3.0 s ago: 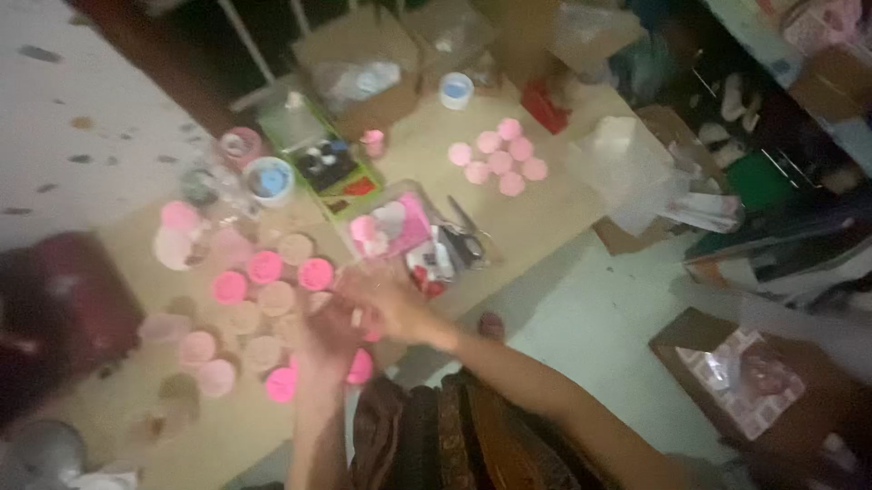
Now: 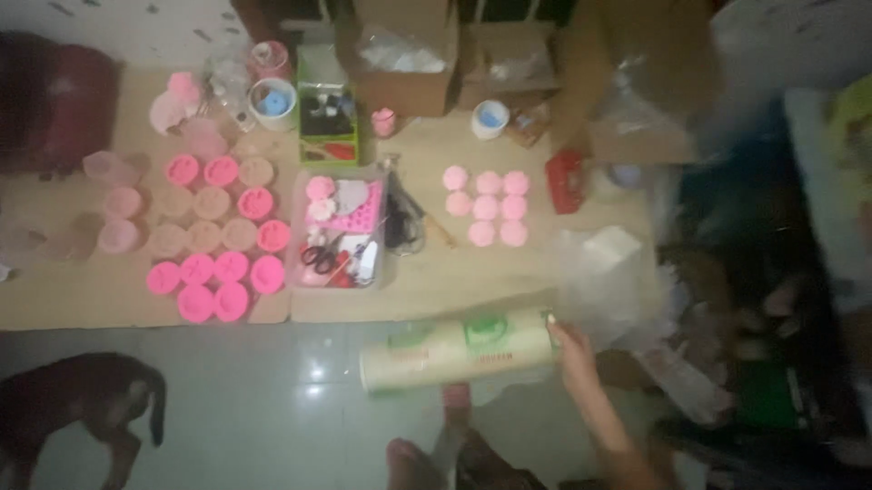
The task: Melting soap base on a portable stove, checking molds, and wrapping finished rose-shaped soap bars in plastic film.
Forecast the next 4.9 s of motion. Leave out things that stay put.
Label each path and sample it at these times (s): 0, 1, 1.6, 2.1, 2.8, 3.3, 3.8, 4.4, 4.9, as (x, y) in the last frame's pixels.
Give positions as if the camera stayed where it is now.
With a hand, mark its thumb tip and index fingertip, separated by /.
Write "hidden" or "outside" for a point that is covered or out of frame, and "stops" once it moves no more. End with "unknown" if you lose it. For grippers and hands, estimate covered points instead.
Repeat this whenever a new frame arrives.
roll of plastic film: (461, 350) (485, 291) (493, 295) (501, 288) (485, 292) (489, 295) (506, 303) (491, 300) (500, 285)
pink rose-shaped soap: (481, 233) (481, 233) (481, 233) (481, 233) (481, 233) (481, 233) (481, 233) (481, 233) (500, 222)
left hand: (389, 445)/(378, 433) (416, 293)/(415, 292) (424, 296)/(419, 292) (422, 290)/(416, 285) (416, 266)/(410, 274) (438, 266)/(435, 248) (462, 267)/(465, 261) (470, 261)/(469, 257) (475, 258)/(475, 255)
right hand: (545, 328)/(543, 326) (602, 278)/(599, 280) (549, 255)/(555, 244) (463, 256)/(463, 252) (469, 251)/(466, 248) (470, 264)/(470, 259) (553, 272)/(564, 268) (542, 260)/(558, 251) (484, 247)/(515, 215)

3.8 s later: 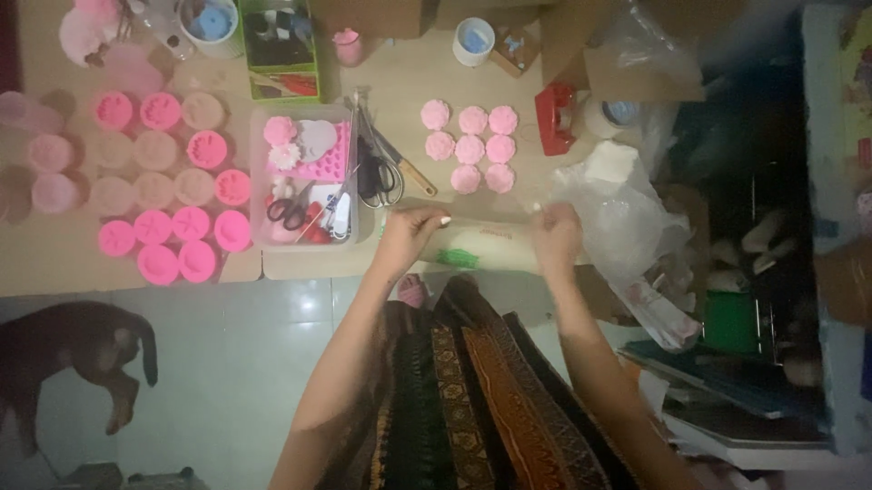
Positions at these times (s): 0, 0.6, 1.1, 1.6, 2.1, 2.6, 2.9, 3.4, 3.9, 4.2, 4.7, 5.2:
roll of plastic film: (484, 246) (468, 244) (477, 233) (483, 234) (476, 237) (469, 239) (466, 236) stops
pink rose-shaped soap: (466, 178) (466, 178) (468, 175) (490, 149) (475, 157) (444, 199) (441, 200) (441, 193) (442, 187) (444, 182) (445, 191) (435, 198)
left hand: (443, 220)/(445, 213) (450, 213)/(448, 209) (455, 210)/(454, 206) (454, 199)/(453, 193) (465, 183)/(468, 176) (452, 175)/(455, 174) (444, 171)/(448, 168) (432, 163)/(431, 167) (429, 172)/(431, 171) (449, 190)/(442, 173) (444, 191)/(442, 182) (440, 186)/(439, 171)
right hand: (528, 214)/(537, 209) (515, 200)/(530, 189) (456, 190)/(486, 155) (483, 157)/(487, 136) (482, 155)/(475, 138) (453, 184)/(442, 181) (452, 186)/(438, 185) (450, 199)/(440, 160) (452, 199)/(438, 183) (457, 196)/(451, 190) (417, 159)/(413, 150) (384, 166)/(394, 157)

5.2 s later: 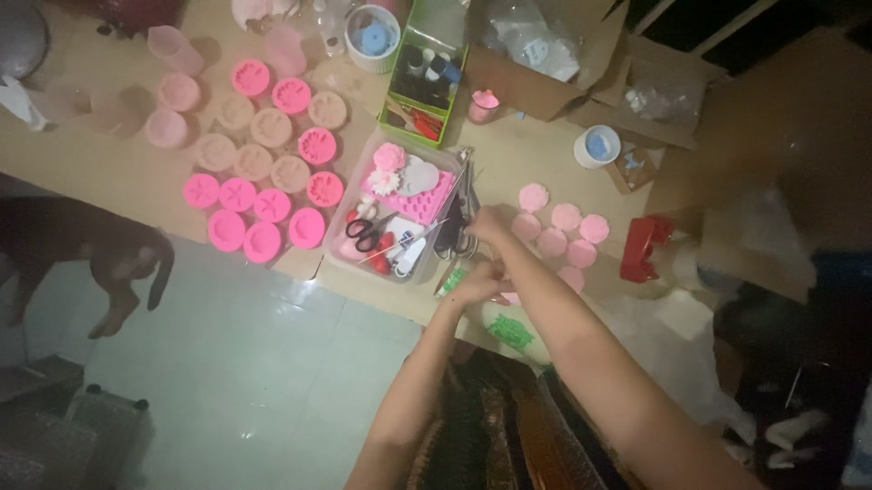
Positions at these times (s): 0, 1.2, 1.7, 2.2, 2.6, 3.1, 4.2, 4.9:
large black-handled scissors: (459, 220) (620, 403) (566, 414) (550, 369) (587, 379) (561, 360) (557, 371) (527, 347)
right hand: (468, 230)/(480, 225) (667, 414)/(645, 406) (590, 432)/(553, 419) (567, 384)/(533, 372) (594, 407)/(607, 367) (573, 387)/(570, 352) (571, 403)/(567, 364) (538, 373)/(538, 337)

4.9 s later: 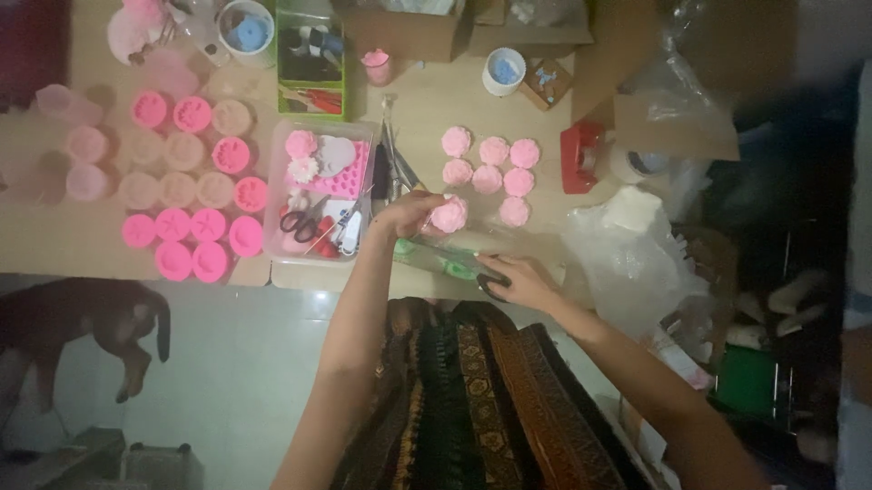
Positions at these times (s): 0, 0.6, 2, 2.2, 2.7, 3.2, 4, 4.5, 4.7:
pink rose-shaped soap: (448, 214) (445, 205) (489, 176) (482, 172) (504, 188) (553, 180) (547, 144) (525, 154) (520, 161)
large black-handled scissors: (470, 265) (474, 266) (591, 247) stops
left hand: (446, 197)/(452, 204) (439, 189)/(445, 194) (470, 160)/(483, 163) (464, 159)/(480, 161) (489, 173)/(506, 176) (544, 164)/(551, 159) (546, 147)/(546, 113) (525, 167)/(538, 126) (520, 173)/(535, 135)
right hand: (490, 286)/(477, 253) (495, 295)/(481, 259) (523, 214)/(518, 199) (500, 212)/(498, 205) (523, 179)/(525, 170) (589, 154)/(591, 146) (587, 137)/(582, 118) (577, 135)/(572, 135) (551, 136)/(553, 131)

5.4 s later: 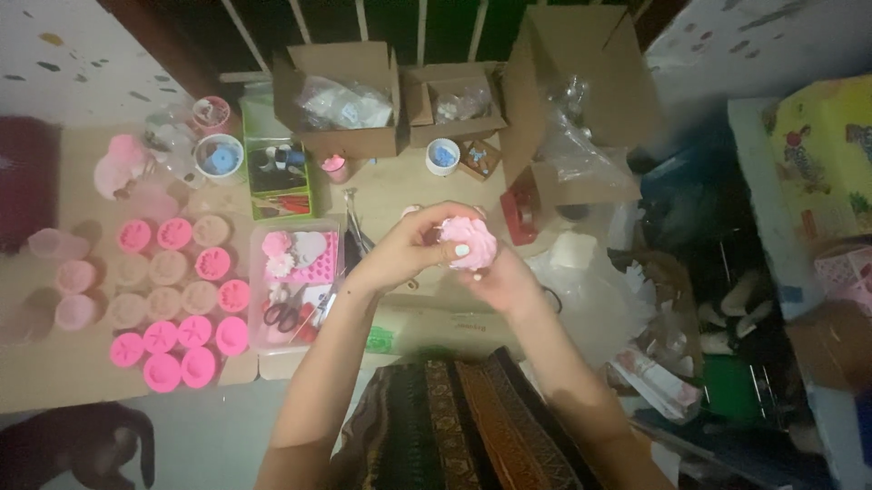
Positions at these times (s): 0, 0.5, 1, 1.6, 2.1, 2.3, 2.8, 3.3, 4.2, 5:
pink rose-shaped soap: (467, 242) (462, 227) (454, 229) (439, 239) (424, 235) (419, 235) (421, 234) (432, 237) (430, 228) (427, 250)
left hand: (465, 249)/(478, 218) (463, 253)/(457, 180) (469, 242)/(431, 170) (397, 203)/(404, 199) (393, 196)/(411, 194) (387, 194)/(406, 195) (386, 191)/(408, 193) (407, 186)/(425, 197) (380, 189)/(424, 219) (415, 249)/(417, 246)
right hand: (475, 229)/(460, 225) (480, 246)/(477, 228) (483, 230)/(489, 208) (459, 214)/(458, 210) (453, 226)/(448, 220) (455, 241)/(457, 229) (444, 250)/(451, 238) (466, 214)/(469, 206) (453, 230)/(459, 206) (423, 272)/(422, 227)

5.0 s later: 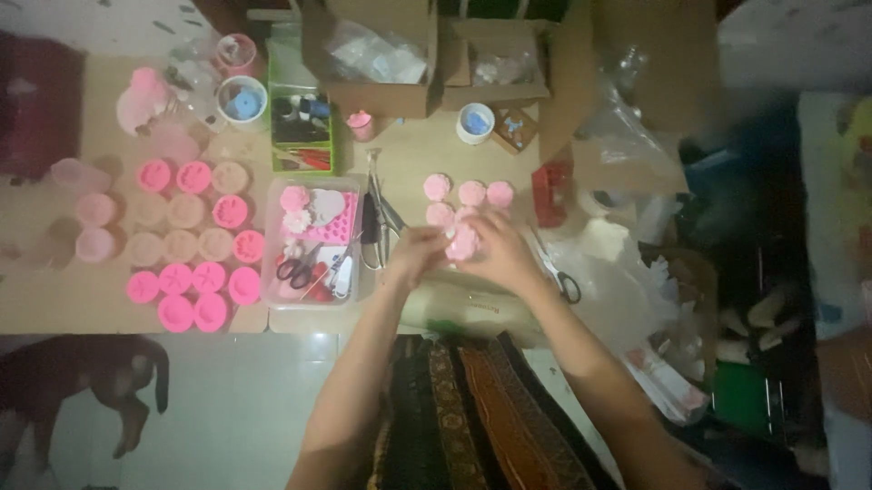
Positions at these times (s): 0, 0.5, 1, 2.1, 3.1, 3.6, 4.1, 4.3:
roll of plastic film: (466, 308) (466, 308) (454, 321) stops
pink rose-shaped soap: (462, 241) (433, 158) stops
left hand: (450, 239)/(452, 235) (353, 281)/(364, 279) (378, 325)/(371, 311) (466, 308)/(458, 288) (478, 297)/(479, 288) (486, 296)/(490, 288) (499, 281)/(499, 277) (503, 275)/(506, 271)
right hand: (456, 267)/(463, 220) (422, 179)/(433, 157) (472, 193)/(476, 178) (498, 301)/(497, 296) (526, 292)/(523, 288) (529, 288)/(525, 283) (516, 308)/(518, 291) (524, 308)/(530, 300)

